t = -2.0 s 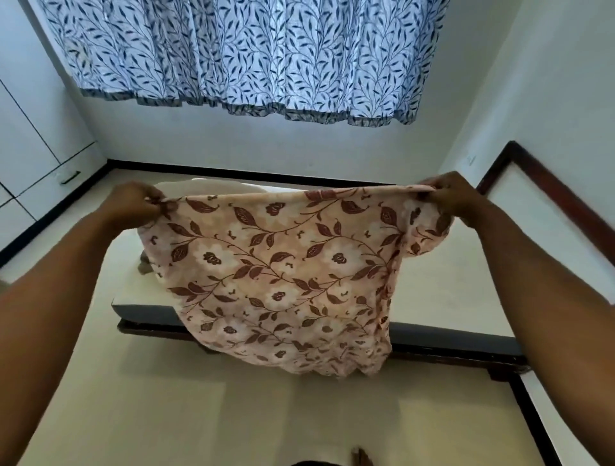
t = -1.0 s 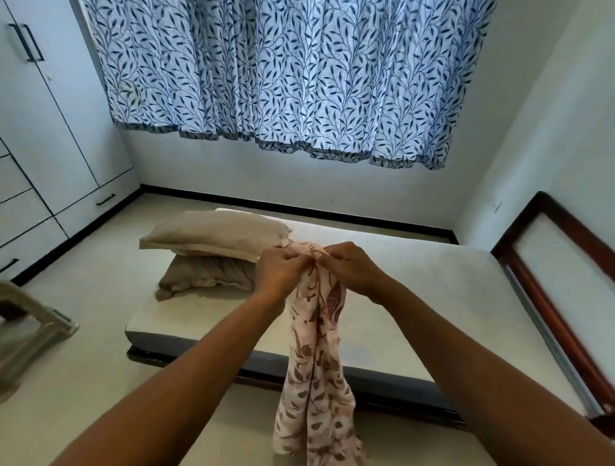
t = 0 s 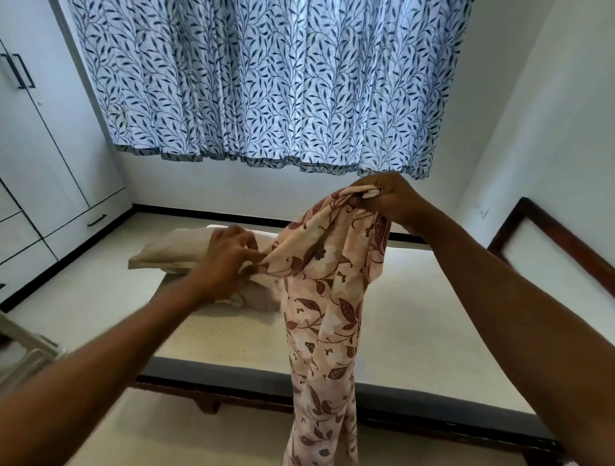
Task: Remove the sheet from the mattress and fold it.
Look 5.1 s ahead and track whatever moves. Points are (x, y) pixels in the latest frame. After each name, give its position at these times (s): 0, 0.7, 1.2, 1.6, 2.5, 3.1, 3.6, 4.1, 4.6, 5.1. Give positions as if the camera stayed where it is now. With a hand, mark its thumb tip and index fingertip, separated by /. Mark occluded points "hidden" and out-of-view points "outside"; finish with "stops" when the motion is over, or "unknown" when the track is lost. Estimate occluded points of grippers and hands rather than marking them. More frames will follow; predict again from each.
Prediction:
pink floral bed sheet: (325, 312) (305, 292) (308, 284) (328, 297) (273, 303) (278, 375) (333, 370) (350, 356) (331, 357) (399, 287)
left hand: (257, 272)/(263, 263) (249, 171)/(242, 169) (275, 302)/(255, 288) (263, 316)/(261, 315) unknown
right hand: (351, 203)/(345, 197) (376, 181)/(373, 187) (358, 171)/(350, 172) (393, 144)/(379, 141) (322, 294)/(313, 309) (306, 286)/(290, 288) (375, 329)/(351, 333) (411, 314)/(369, 331) (389, 306)/(376, 318) (459, 241)/(437, 253)

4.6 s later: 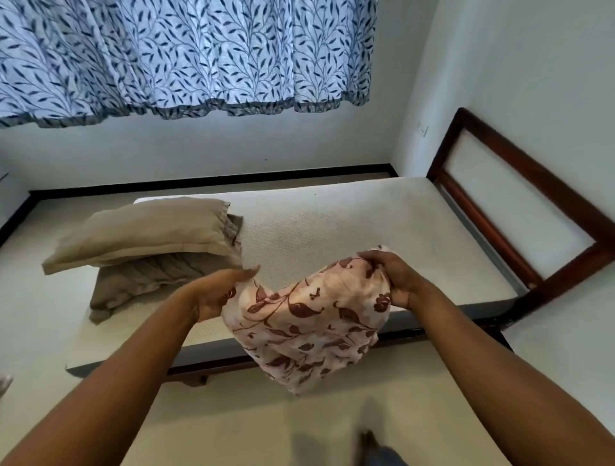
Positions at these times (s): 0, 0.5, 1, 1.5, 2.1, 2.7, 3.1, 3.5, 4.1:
pink floral bed sheet: (307, 322) (362, 232) (354, 176) (343, 138) (344, 172) (341, 252) (341, 256) (343, 250) (342, 248)
left hand: (258, 269)/(263, 292) (301, 172)/(308, 173) (317, 133)/(321, 129) (318, 96)/(318, 98) (316, 181)/(313, 188) (311, 284)/(305, 291) (317, 229)/(306, 226) (314, 212)/(314, 214) (319, 237)/(313, 247)
right hand: (357, 255)/(346, 269) (416, 168)/(395, 185) (407, 150)/(391, 153) (383, 113)/(375, 109) (371, 181)/(369, 184) (368, 279)/(372, 290) (366, 239)/(374, 231) (374, 218)/(378, 219) (364, 243)/(375, 249)

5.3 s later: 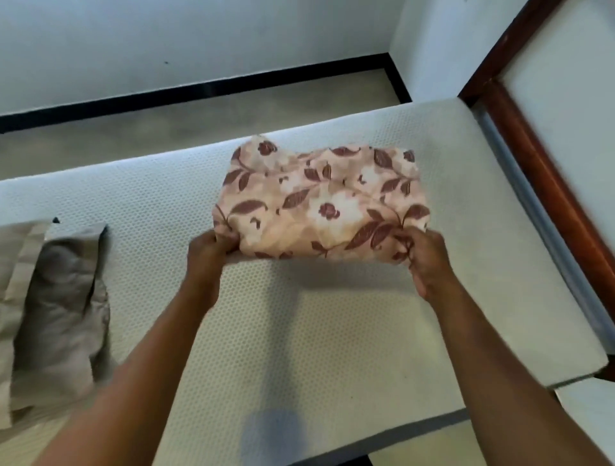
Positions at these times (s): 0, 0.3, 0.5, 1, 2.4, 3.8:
pink floral bed sheet: (322, 204) (319, 305) (317, 304) (317, 290) (319, 288) (317, 279)
left hand: (240, 238)/(245, 237) (254, 346)/(255, 346) (257, 297)/(259, 307) (259, 271)/(262, 269) (281, 350)/(269, 303) (251, 269)/(260, 280)
right hand: (393, 234)/(389, 228) (379, 331)/(375, 333) (376, 297)/(374, 304) (380, 275)/(376, 276) (352, 339)/(363, 295) (379, 262)/(384, 278)

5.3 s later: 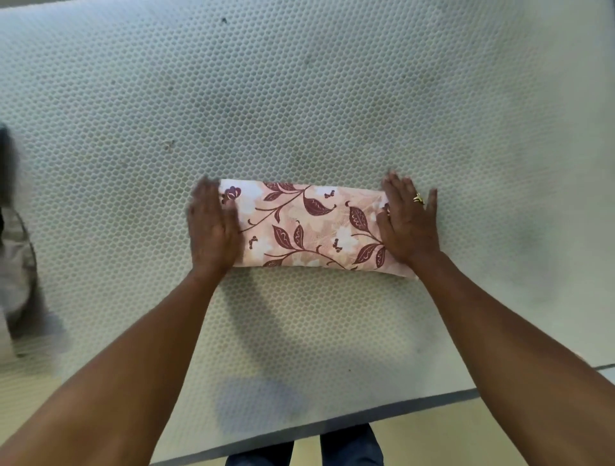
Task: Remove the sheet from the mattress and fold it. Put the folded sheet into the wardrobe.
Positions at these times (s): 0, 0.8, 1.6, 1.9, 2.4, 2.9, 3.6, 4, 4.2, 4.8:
pink floral bed sheet: (315, 226) (300, 283) hidden hidden hidden hidden hidden hidden hidden hidden
left hand: (227, 202)/(214, 183) (292, 268)/(287, 248) unknown
right hand: (384, 211)/(388, 182) (327, 260)/(324, 254) unknown

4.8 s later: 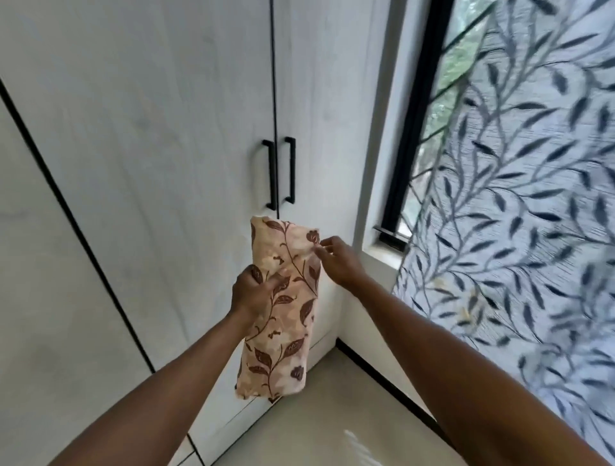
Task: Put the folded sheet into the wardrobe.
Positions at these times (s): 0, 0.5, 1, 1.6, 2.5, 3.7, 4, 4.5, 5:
pink floral bed sheet: (281, 307) (263, 272) (259, 286) (329, 288) (373, 264) (296, 177) (287, 172) (285, 168) (286, 173)
pale wood wardrobe door with black handle: (325, 159) (315, 172) (324, 174) (380, 179) (390, 177) stops
left hand: (288, 268)/(274, 271) (268, 242)/(250, 249) (255, 247)/(241, 257) (329, 245)/(312, 248) (368, 224)/(355, 232) (303, 184)/(285, 180) (300, 184)/(281, 176) (305, 185)/(279, 171) (320, 220)/(304, 199)
right hand: (315, 246)/(321, 247) (292, 178)/(289, 181) (313, 186)/(312, 195) (413, 210)/(426, 207) (386, 226)/(381, 233) (301, 179)/(296, 172) (295, 172)/(288, 171) (293, 173)/(291, 165) (325, 217)/(332, 200)

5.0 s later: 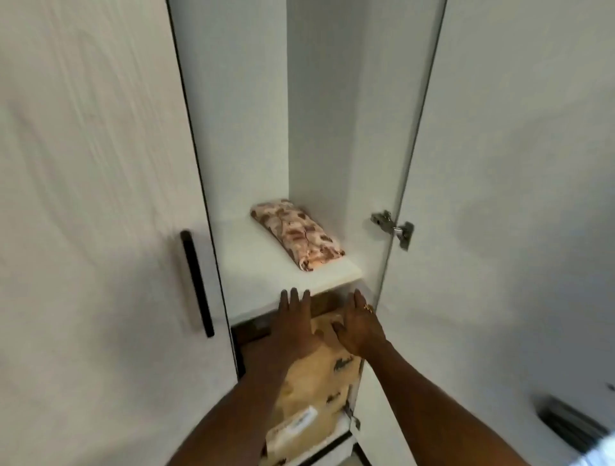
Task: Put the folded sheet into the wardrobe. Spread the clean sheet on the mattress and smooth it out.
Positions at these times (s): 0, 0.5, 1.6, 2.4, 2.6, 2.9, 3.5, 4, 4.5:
pale wood wardrobe door with black handle: (509, 240) (509, 240) (425, 253) (351, 233) (342, 226) (341, 223) (340, 241) stops
left hand: (322, 328)/(304, 287) (357, 388)/(347, 329) outside/(255, 377) (209, 301)/(200, 319) (209, 299)/(188, 324) (211, 302)/(176, 332) (202, 460)/(178, 439) outside unknown
right hand: (333, 321)/(351, 291) (458, 376)/(460, 331) (497, 458)/(516, 443) (239, 304)/(270, 305) (229, 288)/(259, 292) (230, 281)/(254, 281) (233, 448)/(262, 398) outside unknown

